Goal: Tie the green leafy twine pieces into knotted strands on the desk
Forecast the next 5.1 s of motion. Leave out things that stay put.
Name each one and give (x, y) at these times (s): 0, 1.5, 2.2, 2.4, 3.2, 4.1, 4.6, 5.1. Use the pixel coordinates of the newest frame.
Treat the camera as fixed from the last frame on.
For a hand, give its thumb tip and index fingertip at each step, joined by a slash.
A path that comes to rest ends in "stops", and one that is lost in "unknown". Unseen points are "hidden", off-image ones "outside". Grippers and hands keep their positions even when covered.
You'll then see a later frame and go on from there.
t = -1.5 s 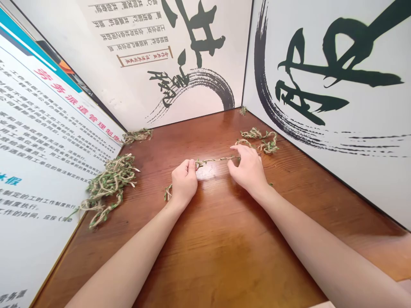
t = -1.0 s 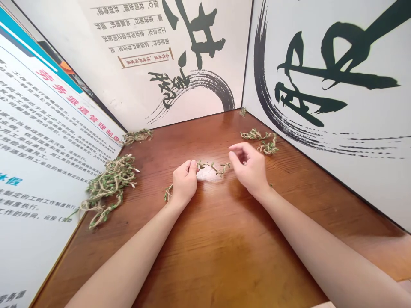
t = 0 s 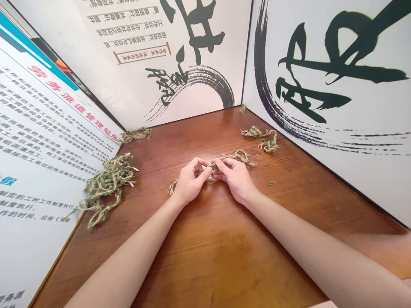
left hand: (212, 168)/(208, 169) (209, 164)/(199, 176) (207, 164)/(198, 177) (206, 165)/(198, 178) (213, 172)/(213, 160) (201, 164)/(203, 166) (197, 162)/(201, 161) (191, 158)/(194, 159)
right hand: (213, 159)/(213, 164) (223, 154)/(221, 158) (227, 154)/(225, 157) (227, 153)/(225, 157) (216, 159)/(212, 162) (217, 167)/(214, 154) (216, 169)/(214, 168) (216, 170)/(213, 171)

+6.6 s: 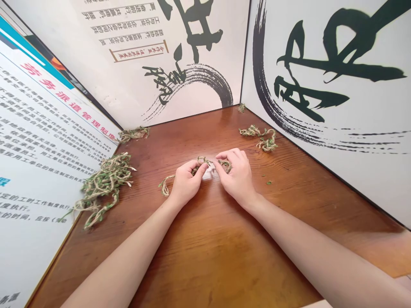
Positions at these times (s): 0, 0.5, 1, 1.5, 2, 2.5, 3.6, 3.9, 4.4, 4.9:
green leafy twine strand: (206, 161) (209, 164) (208, 164) (210, 166) (211, 170) (211, 171) (208, 168) (209, 167) (207, 166) (208, 161)
right hand: (216, 163)/(215, 162) (214, 167)/(209, 167) (210, 167)/(210, 167) (211, 166)/(212, 167) (214, 174)/(214, 167) (214, 173)/(212, 165) (211, 172)/(214, 161) (217, 173)/(217, 159) (215, 172)/(214, 165) (223, 160)/(224, 151)

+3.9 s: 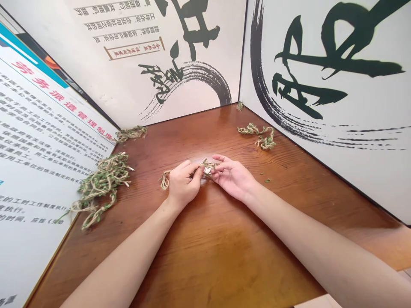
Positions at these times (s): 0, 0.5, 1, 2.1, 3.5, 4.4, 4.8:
green leafy twine strand: (207, 166) (204, 165) (206, 160) (205, 148) (212, 164) (214, 164) (215, 164)
left hand: (202, 167)/(204, 171) (200, 167)/(203, 169) (198, 164)/(200, 169) (184, 156)/(186, 161) (210, 170)/(210, 176) (210, 172)/(206, 183) (210, 173)/(206, 184)
right hand: (215, 172)/(215, 158) (213, 171)/(212, 164) (221, 158)/(221, 150) unknown

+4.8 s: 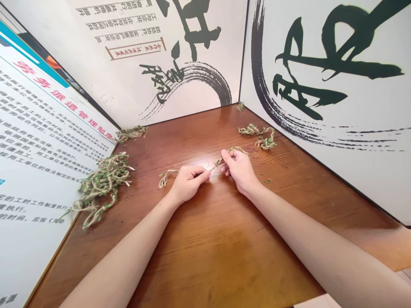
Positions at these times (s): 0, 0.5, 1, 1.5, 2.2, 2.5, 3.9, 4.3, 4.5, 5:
green leafy twine strand: (216, 164) (216, 164) (218, 163) (218, 163) (212, 165) (213, 165) (205, 161) (209, 164) stops
left hand: (211, 173)/(207, 184) (210, 173)/(206, 184) (211, 173)/(206, 185) (211, 172)/(206, 184) (210, 170)/(208, 162) (209, 170)/(213, 168) (196, 160)/(197, 164) (207, 167)/(208, 166) stops
right hand: (221, 150)/(224, 160) (223, 149)/(226, 159) (227, 147)/(229, 157) (228, 146)/(230, 156) (218, 153)/(223, 161) (210, 160)/(217, 167) (214, 167)/(212, 166) (210, 170)/(207, 172) (212, 170)/(205, 170) (210, 170)/(203, 170)

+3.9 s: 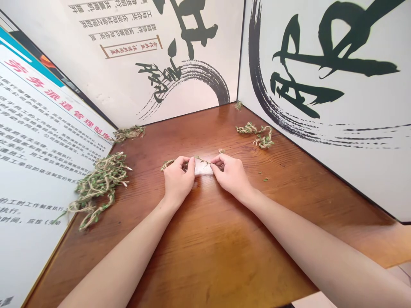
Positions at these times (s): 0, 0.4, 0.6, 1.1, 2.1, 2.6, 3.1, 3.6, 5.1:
left hand: (194, 160)/(194, 164) (204, 167)/(206, 166) (205, 169)/(209, 164) (203, 169)/(206, 165) (202, 165)/(202, 174) (203, 165)/(204, 174) (203, 163)/(202, 172) (203, 164)/(204, 162) (207, 166)/(206, 168)
right hand: (212, 167)/(209, 166) (208, 169)/(204, 172) (210, 170)/(203, 169) (208, 169)/(200, 169) (207, 167)/(202, 168) (207, 166)/(204, 166) (207, 167)/(205, 155) (206, 167)/(205, 157) (210, 168)/(208, 171)

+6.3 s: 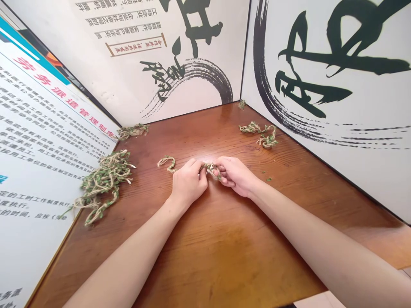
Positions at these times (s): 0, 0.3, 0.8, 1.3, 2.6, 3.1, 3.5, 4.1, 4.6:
green leafy twine strand: (209, 168) (207, 165) (206, 161) (208, 167) (214, 161) (210, 163) (212, 164) (211, 159) (205, 158)
left hand: (202, 169)/(204, 170) (201, 168)/(204, 168) (202, 165)/(201, 171) (213, 171)/(210, 176) (211, 168)/(207, 177) (213, 169)/(209, 161) (210, 167)/(216, 161) (206, 164)/(210, 162) (202, 161)/(201, 170)
right hand: (213, 165)/(216, 168) (217, 170)/(213, 160) (234, 155)/(233, 141) (209, 160)/(211, 163) (225, 147)/(227, 154) (219, 150)/(224, 157) (212, 156)/(214, 167) (217, 159)/(216, 157) (216, 162)/(216, 163)

